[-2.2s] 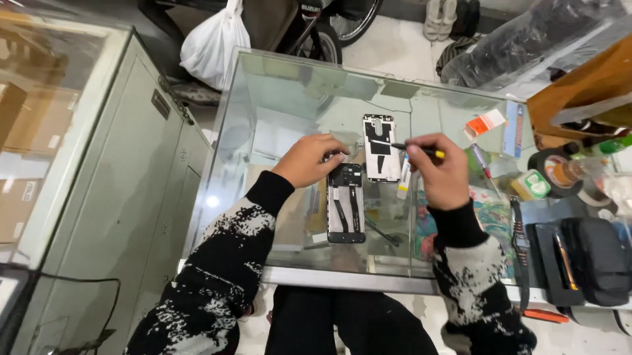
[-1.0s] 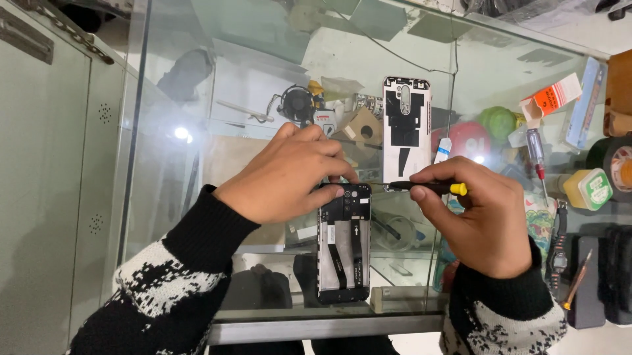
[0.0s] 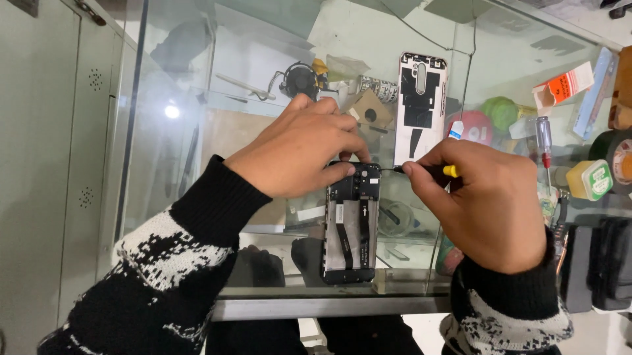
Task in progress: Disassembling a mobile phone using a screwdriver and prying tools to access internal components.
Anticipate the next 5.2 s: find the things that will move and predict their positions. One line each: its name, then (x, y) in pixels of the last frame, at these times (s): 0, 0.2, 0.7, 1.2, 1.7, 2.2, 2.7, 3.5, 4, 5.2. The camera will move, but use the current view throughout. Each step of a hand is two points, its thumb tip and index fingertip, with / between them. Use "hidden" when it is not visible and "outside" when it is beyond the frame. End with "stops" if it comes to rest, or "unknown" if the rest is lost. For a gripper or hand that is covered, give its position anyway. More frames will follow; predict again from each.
right hand: (411, 163)/(426, 173) (408, 158)/(428, 175) (406, 170)/(414, 175) (405, 170)/(408, 173) (408, 171)/(413, 164) (410, 178)/(410, 169) (410, 180)/(402, 165) (413, 169)/(418, 161) (415, 165)/(421, 154) (425, 171)/(418, 157)

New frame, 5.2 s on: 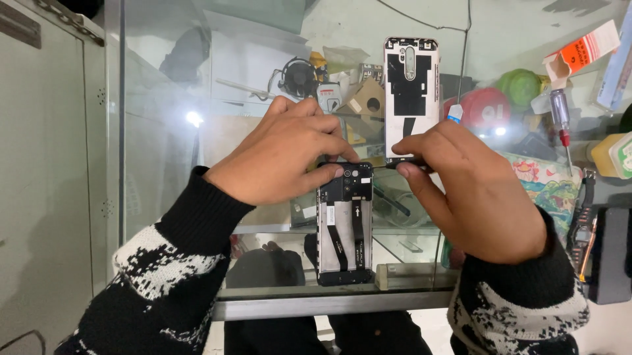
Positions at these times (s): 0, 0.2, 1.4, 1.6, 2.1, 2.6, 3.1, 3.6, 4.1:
black precision screwdriver with yellow cap: (414, 162) (414, 156) (414, 163) (411, 169) (417, 164) (371, 153) (380, 94) (379, 83) (388, 83)
left hand: (344, 173)/(355, 161) (343, 174)/(355, 162) (346, 172)/(356, 163) (347, 173)/(355, 163) (370, 177)/(382, 149) (366, 174)/(361, 168) (373, 135)/(365, 129) (370, 131)/(364, 129) (376, 132)/(368, 130)
right hand: (411, 163)/(404, 149) (410, 165)/(403, 146) (413, 169)/(400, 150) (391, 178)/(407, 155) (425, 167)/(408, 142) (429, 183)/(420, 129) (563, 168)/(567, 161) (561, 168)/(570, 168) (575, 165)/(571, 160)

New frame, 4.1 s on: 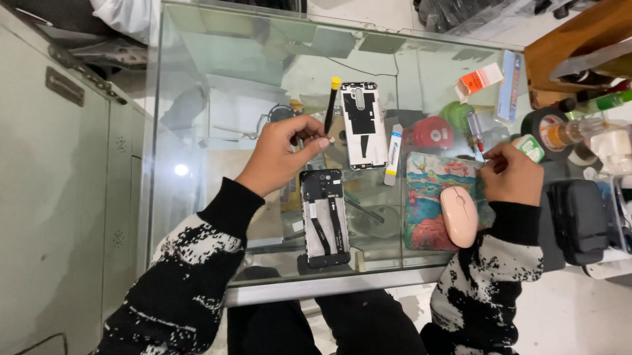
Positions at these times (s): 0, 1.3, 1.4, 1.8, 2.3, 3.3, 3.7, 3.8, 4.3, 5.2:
black precision screwdriver with yellow cap: (331, 108) (340, 115) (353, 127) (381, 160) (370, 166) (373, 163) (371, 168) (370, 169) (369, 169) (368, 178)
left hand: (327, 141)/(323, 141) (325, 144)/(329, 130) (324, 147)/(333, 133) (333, 188)/(334, 176) (333, 187)/(331, 178) (335, 180)/(330, 178) (310, 151)/(301, 148) (311, 150)/(303, 150) (333, 189)/(323, 173) (330, 190)/(323, 176)
right hand: (492, 165)/(488, 161) (337, 136)/(348, 117) (345, 137)/(351, 118) (369, 160)/(380, 155) (359, 167)/(366, 162) (364, 164)/(377, 157) (360, 168)/(369, 163) (359, 169)/(367, 165) (356, 169)/(367, 166) (352, 172)/(367, 175)

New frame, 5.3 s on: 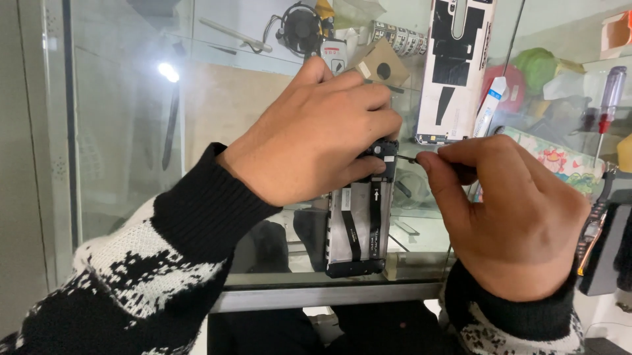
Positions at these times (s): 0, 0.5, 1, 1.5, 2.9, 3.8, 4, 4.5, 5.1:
black precision screwdriver with yellow cap: (454, 168) (447, 158) (469, 154) (500, 148) (424, 150) (417, 135) (401, 143) (401, 138) (406, 141)
left hand: (382, 167)/(373, 143) (378, 170)/(372, 142) (380, 166)/(373, 146) (374, 109)/(375, 93) (346, 152)/(356, 135) (345, 152)/(355, 141) (339, 156)/(354, 138) (342, 148)/(355, 138) (335, 153)/(352, 139)
right hand: (426, 151)/(447, 160) (435, 161)/(441, 127) (411, 154)/(423, 153) (455, 150)/(572, 90) (405, 147)/(445, 149) (393, 130)/(441, 155) (387, 144)/(411, 150) (371, 153)/(408, 135) (388, 136)/(422, 151)

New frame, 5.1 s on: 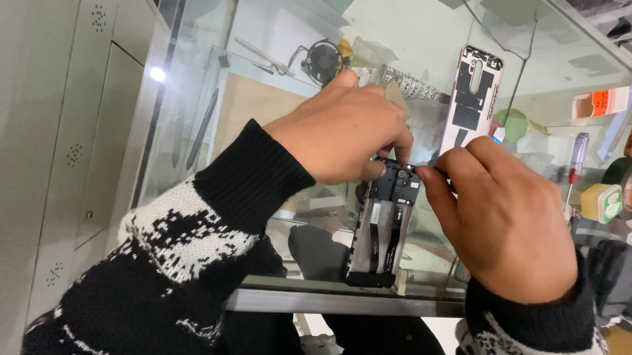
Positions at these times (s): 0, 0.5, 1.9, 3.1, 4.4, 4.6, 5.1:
left hand: (380, 176)/(395, 167) (386, 170)/(396, 168) outside (554, 288)/(571, 286) (536, 289)/(569, 285) (536, 288)/(572, 284) (528, 288)/(570, 284)
right hand: (427, 168)/(454, 183) (415, 185)/(437, 167) (364, 141)/(352, 139) (352, 155)/(347, 159) (360, 159)/(362, 178) (368, 160)/(371, 182) (377, 161)/(378, 180)

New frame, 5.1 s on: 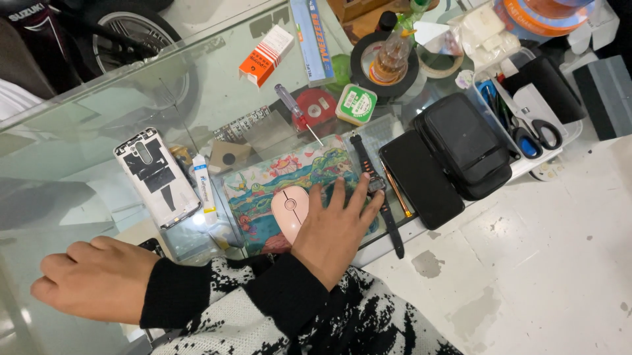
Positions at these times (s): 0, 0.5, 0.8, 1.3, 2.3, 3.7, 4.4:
left hand: (350, 220)/(378, 187) (351, 223)/(373, 191) (351, 221)/(373, 188) (119, 284)/(93, 237) (108, 263)/(112, 258) (111, 280)/(111, 267) (111, 280)/(120, 261)
right hand: (80, 266)/(68, 284) (82, 266)/(70, 287) (83, 269)/(69, 285) (75, 274)/(44, 281) (111, 254)/(89, 234) (108, 254)/(100, 247) (107, 263)/(102, 245)

